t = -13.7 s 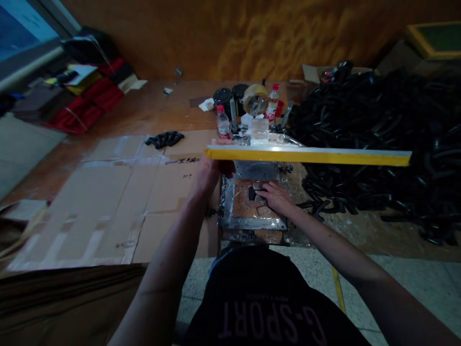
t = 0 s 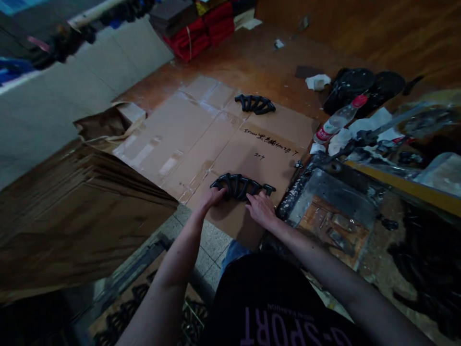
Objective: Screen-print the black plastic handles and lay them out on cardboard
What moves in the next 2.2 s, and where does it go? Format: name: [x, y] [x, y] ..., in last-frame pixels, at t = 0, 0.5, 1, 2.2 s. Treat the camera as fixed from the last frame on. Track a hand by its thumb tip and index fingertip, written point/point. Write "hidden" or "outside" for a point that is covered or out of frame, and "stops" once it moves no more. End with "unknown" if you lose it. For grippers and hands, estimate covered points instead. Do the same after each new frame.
black plastic handle: [254, 187] [252, 188] [253, 186] [255, 151]
black plastic handle: [246, 186] [244, 186] [246, 184] [248, 148]
black plastic handle: [236, 185] [237, 182] [237, 178] [240, 142]
black plastic handle: [227, 183] [228, 180] [229, 174] [233, 136]
black plastic handle: [218, 186] [219, 181] [219, 173] [225, 132]
left hand: [225, 189]/[223, 198] [247, 203]/[242, 188] [245, 197]/[240, 186] [247, 159]/[241, 148]
right hand: [247, 206]/[247, 196] [258, 206]/[257, 201] stops

